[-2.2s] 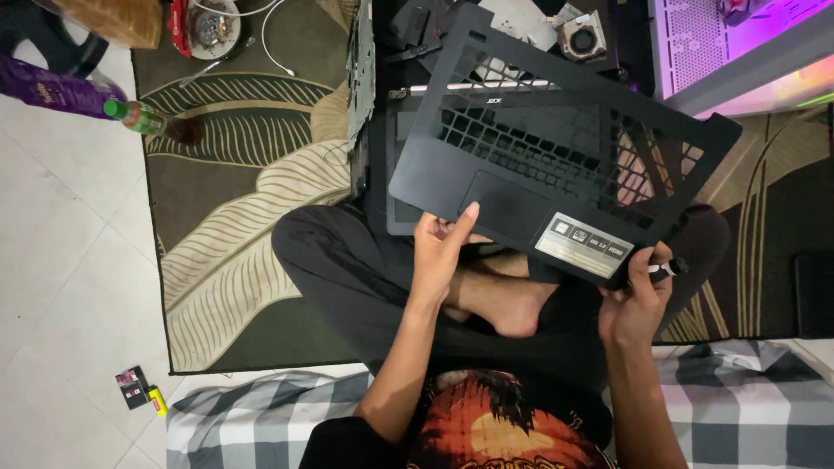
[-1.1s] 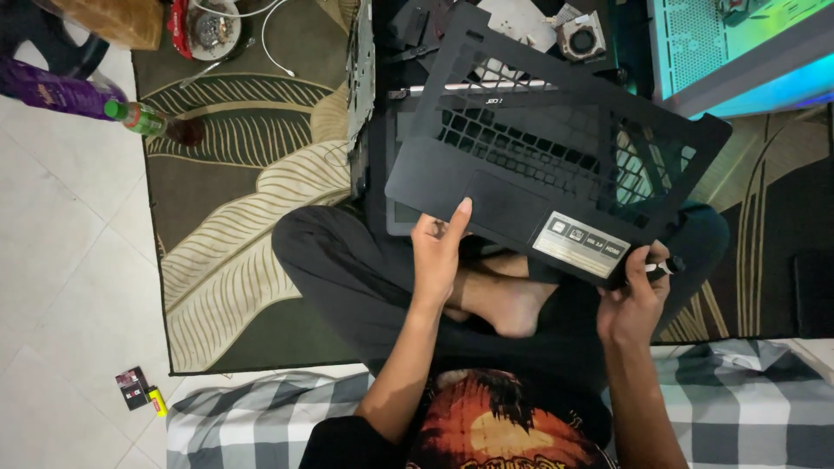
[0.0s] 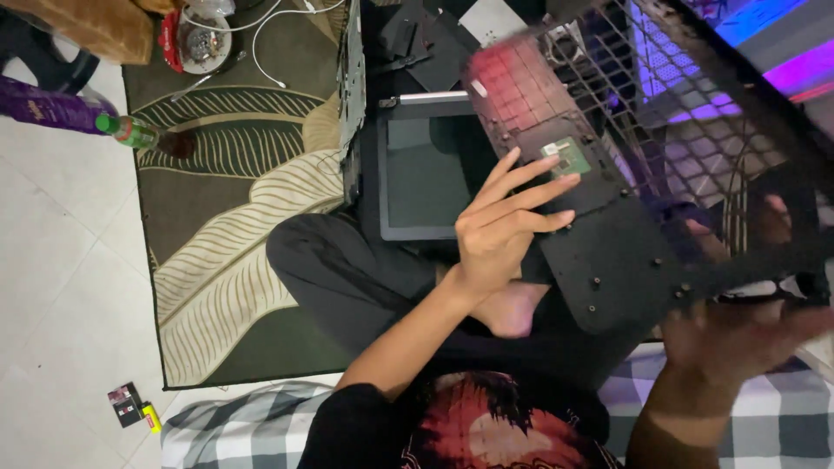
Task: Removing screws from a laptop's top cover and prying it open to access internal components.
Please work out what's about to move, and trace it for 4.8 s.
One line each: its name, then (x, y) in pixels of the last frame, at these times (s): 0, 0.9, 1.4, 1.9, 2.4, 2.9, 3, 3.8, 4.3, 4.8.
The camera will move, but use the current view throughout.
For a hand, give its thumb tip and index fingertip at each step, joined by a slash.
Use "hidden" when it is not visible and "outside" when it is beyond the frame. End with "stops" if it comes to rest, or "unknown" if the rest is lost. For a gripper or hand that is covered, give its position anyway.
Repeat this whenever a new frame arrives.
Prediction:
black laptop palmrest frame: (639, 163) (572, 144) (569, 137) (561, 140) (562, 151) (536, 241) (528, 245) (482, 216) stops
black and white screwdriver: (769, 288) (681, 260) (687, 259) (677, 259) (675, 260) (666, 265) (666, 264) (657, 175) (642, 78) (638, 85)
left hand: (554, 210)/(569, 219) (515, 216)/(508, 170) (525, 229)/(507, 182) (505, 221)/(490, 196) (473, 212)/(479, 198) (440, 265)/(435, 239) (430, 269)/(428, 254) (397, 238)/(366, 214) (366, 240)/(374, 219) (385, 239)/(375, 217)
right hand: (830, 310)/(777, 210) (647, 244)/(676, 191) (651, 243)/(621, 245) (650, 238)/(667, 201) (653, 240)/(656, 206) (635, 248)/(633, 243) (627, 243)/(627, 245) (643, 190)/(640, 168) (640, 77)/(675, 61) (641, 78)/(665, 73)

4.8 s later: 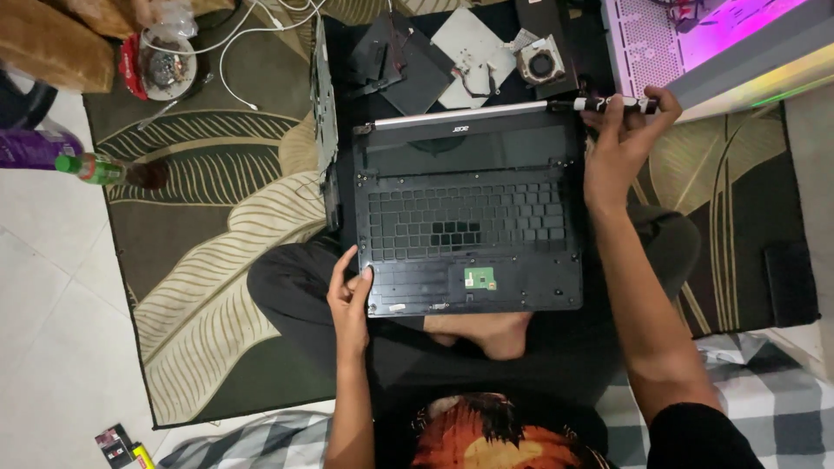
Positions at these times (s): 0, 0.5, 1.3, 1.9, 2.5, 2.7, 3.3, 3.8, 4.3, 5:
black and white screwdriver: (616, 104) (607, 122) (557, 168) (491, 193) (491, 193) (491, 193) (491, 193) (491, 193) (491, 193) hidden
silver hinge cover strip: (460, 115) (460, 115) (460, 115) (460, 115) (454, 120) (453, 122) (444, 122) (442, 120) (435, 122) (451, 226)
left hand: (368, 271)/(356, 247) (368, 272)/(355, 248) (368, 272)/(355, 248) (356, 272)/(352, 248) (354, 269)/(353, 246) (355, 271)/(354, 249) (353, 268)/(349, 245) (353, 271)/(350, 249) (353, 272)/(351, 249) (314, 296)/(324, 280)
right hand: (619, 99)/(644, 93) (608, 117)/(627, 123) (566, 171)/(582, 166) (521, 113)/(521, 104) (516, 107)/(530, 111) (514, 107)/(527, 110) (500, 120)/(500, 106) (452, 116)/(460, 116) (460, 119)/(460, 119) (478, 209)/(475, 213)

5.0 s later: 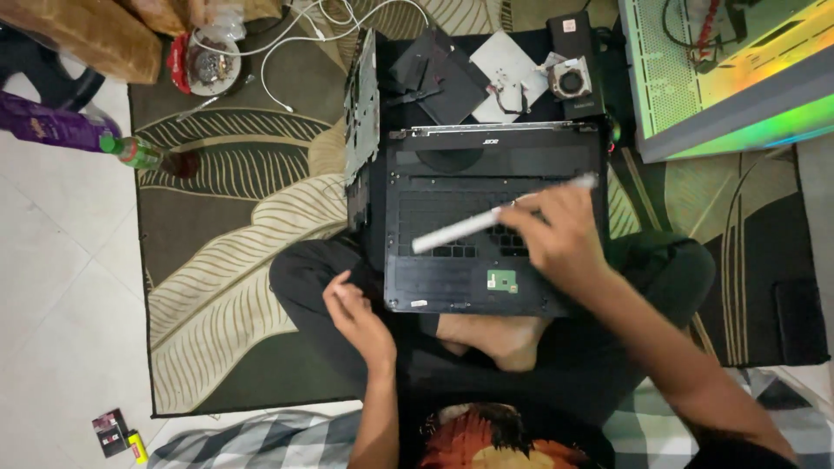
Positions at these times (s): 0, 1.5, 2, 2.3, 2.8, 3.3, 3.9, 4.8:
black and white screwdriver: hidden (575, 243) (582, 222) (522, 295) (573, 287) (585, 258) (637, 237) (480, 214)
silver hinge cover strip: (503, 214) (491, 267) (496, 273) (481, 259) (477, 257) (545, 270) (575, 246) (436, 140)
left hand: (338, 289)/(348, 275) (485, 225)/(514, 210) (493, 233)/(520, 218) (467, 218)/(484, 198) (468, 224)/(491, 214) (538, 283)/(544, 295) (500, 300)/(513, 298) (403, 232)/(421, 229)
right hand: (508, 214)/(504, 218) (603, 249)/(595, 222) (588, 235)/(591, 217) (518, 307)/(523, 287) (594, 256)/(580, 242) (559, 242)/(559, 264) (637, 199)/(609, 224) (468, 225)/(468, 186)

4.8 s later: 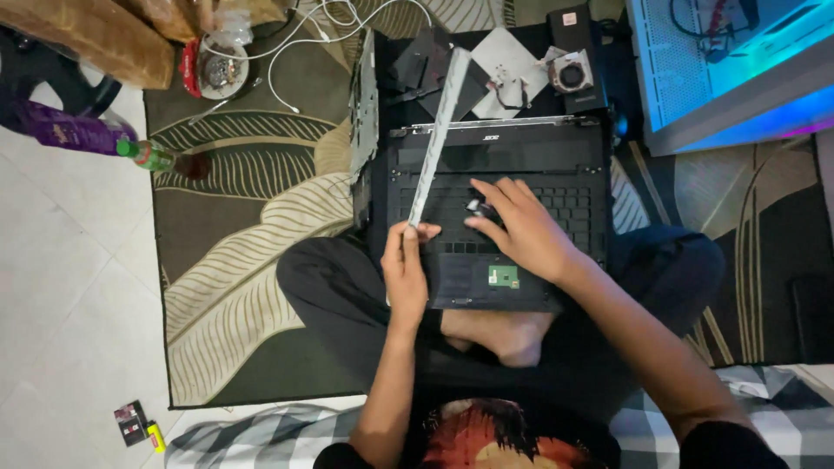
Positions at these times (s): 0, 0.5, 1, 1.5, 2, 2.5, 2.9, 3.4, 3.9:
black and white screwdriver: (483, 210) (483, 240) stops
silver hinge cover strip: (439, 137) (461, 139) (455, 131) (450, 131) (449, 140) (493, 159) (528, 242) (529, 203) (492, 180)
Acer laptop screen panel: (493, 160) (493, 160) (510, 175) (520, 175) (510, 167) (494, 161) stops
left hand: (407, 228)/(425, 225) (419, 224)/(431, 223) (426, 219)/(433, 216) (426, 221)/(438, 216) (425, 226)/(439, 224) (436, 239)/(448, 226) (471, 258)/(488, 237) (444, 224)/(447, 206) (472, 243)/(463, 231)
right hand: (472, 221)/(471, 182) (469, 154)/(429, 133) (535, 159)/(489, 134) (657, 192)/(662, 182) (595, 226)/(622, 193) (584, 208)/(618, 166) (580, 241)/(580, 209) (544, 212)/(539, 200) (490, 183)/(491, 172)

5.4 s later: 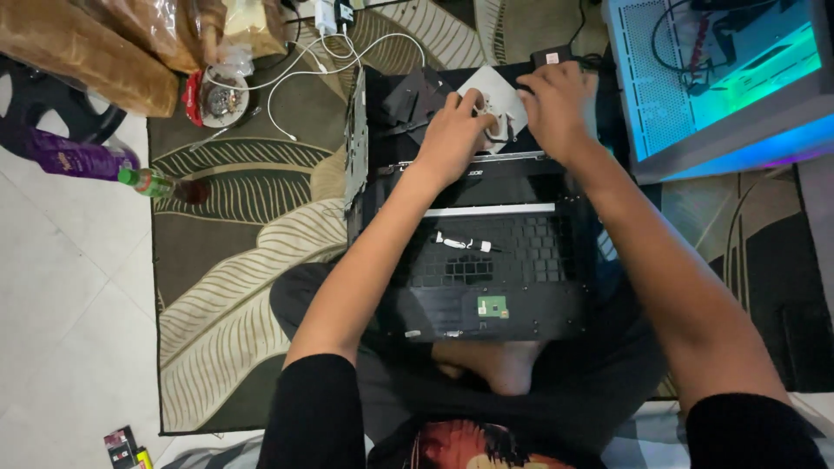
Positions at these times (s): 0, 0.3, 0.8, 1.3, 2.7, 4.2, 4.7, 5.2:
white sheet holding screws: (495, 103) (495, 105) (495, 111) (489, 110) (478, 106) stops
short black and red cable: (493, 133) (492, 134) (472, 114) (452, 105) hidden hidden hidden hidden
flat black laptop battery: (420, 102) (420, 102) (420, 102) (418, 93) (406, 114) stops
left hand: (478, 138)/(487, 130) (485, 140)/(486, 127) (471, 121)/(473, 114) (448, 117)/(446, 122) (381, 182)/(355, 153) (316, 221)/(321, 208) (335, 216)/(304, 203) (339, 236)/(307, 200)
right hand: (521, 94)/(520, 79) (498, 100)/(506, 83) (495, 81)/(507, 74) (485, 91)/(479, 58) (413, 107)/(429, 90) unknown

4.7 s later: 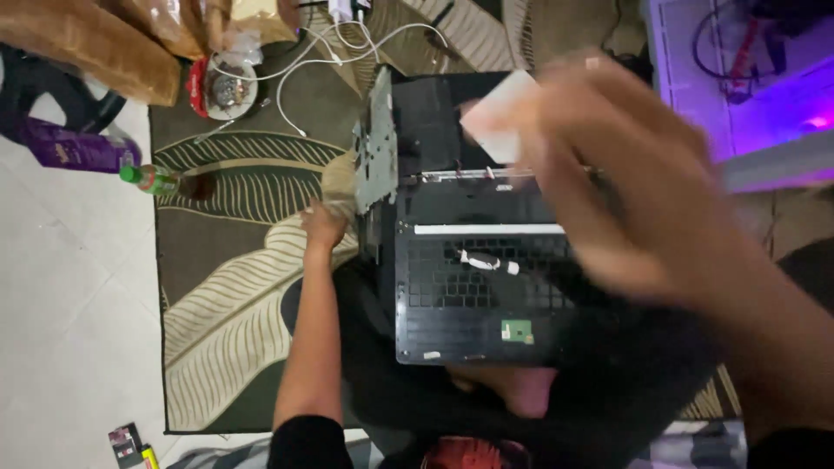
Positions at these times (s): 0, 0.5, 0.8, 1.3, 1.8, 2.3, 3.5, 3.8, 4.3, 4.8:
white sheet holding screws: (502, 115) (502, 115) (502, 115) (502, 115) (502, 115) (502, 115) (519, 121) (519, 122) (536, 110) (530, 106)
thin black pry tool: hidden (445, 2) (445, 2) (448, 13) (481, 83) (482, 146) hidden hidden hidden hidden
left hand: (344, 216)/(313, 199) (347, 235)/(315, 197) (351, 237)/(313, 199) (352, 237)/(315, 201) (352, 234)/(316, 200) (349, 231)/(315, 197) (356, 234)/(316, 198) stops
right hand: (536, 175)/(494, 169) (466, 43)/(442, 41) (478, 53)/(444, 59) (460, 37)/(452, 37) (464, 94)/(450, 91) (466, 143)/(459, 141) (510, 95)/(533, 82) (513, 90)/(532, 73) (535, 77)/(551, 52) (533, 67)/(552, 48)

